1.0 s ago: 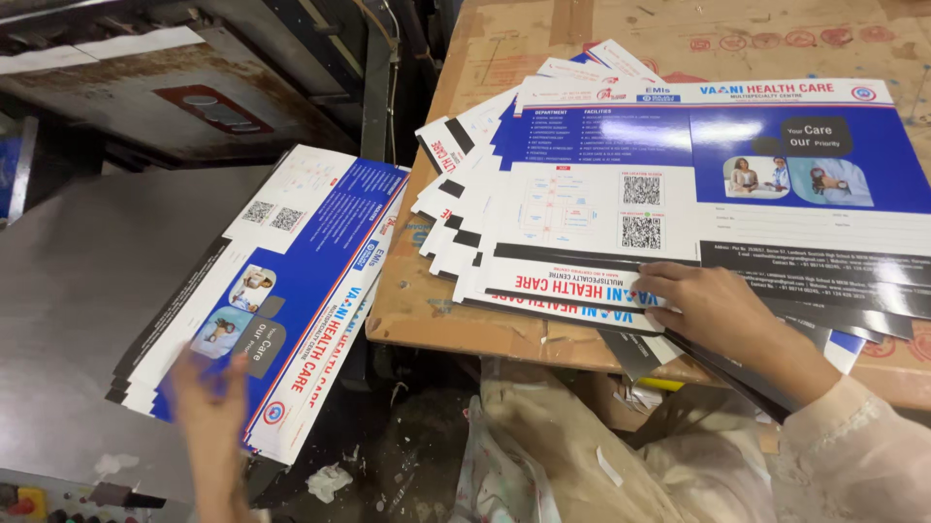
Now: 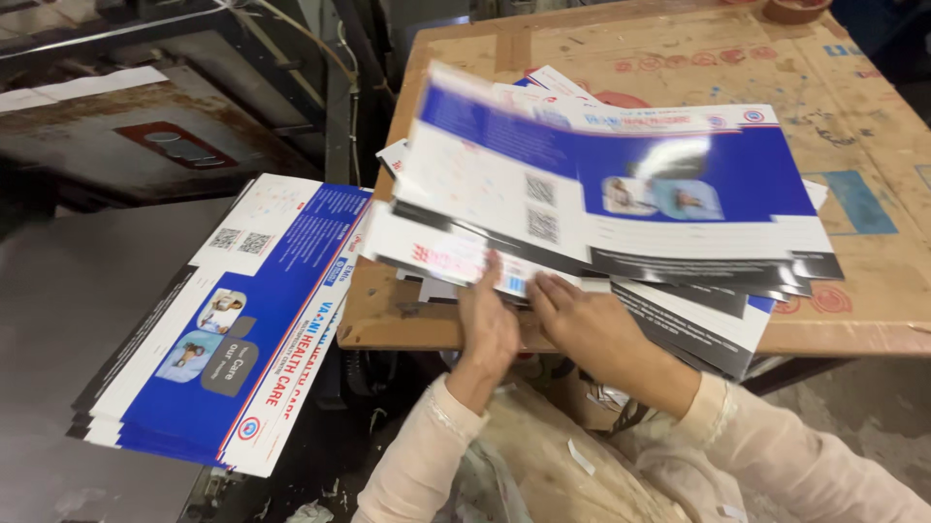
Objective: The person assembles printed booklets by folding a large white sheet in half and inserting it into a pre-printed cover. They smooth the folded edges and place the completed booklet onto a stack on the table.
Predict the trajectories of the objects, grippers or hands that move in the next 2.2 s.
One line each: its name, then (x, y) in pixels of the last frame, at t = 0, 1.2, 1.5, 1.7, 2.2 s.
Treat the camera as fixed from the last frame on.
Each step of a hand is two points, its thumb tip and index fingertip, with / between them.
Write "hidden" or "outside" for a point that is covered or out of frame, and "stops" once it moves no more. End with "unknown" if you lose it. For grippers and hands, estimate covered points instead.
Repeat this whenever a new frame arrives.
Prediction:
blue and white printed folder sheet with flap: (585, 192) (505, 203) (503, 201) (498, 201) (508, 199)
left hand: (492, 255)/(491, 244) (498, 296)/(503, 290) (516, 263)/(492, 218) (588, 252)/(583, 214) (597, 260)/(585, 216)
right hand: (565, 318)/(539, 280) (656, 299)/(644, 279) (638, 274)/(646, 252) (639, 274)/(646, 250) (519, 240)/(527, 206)

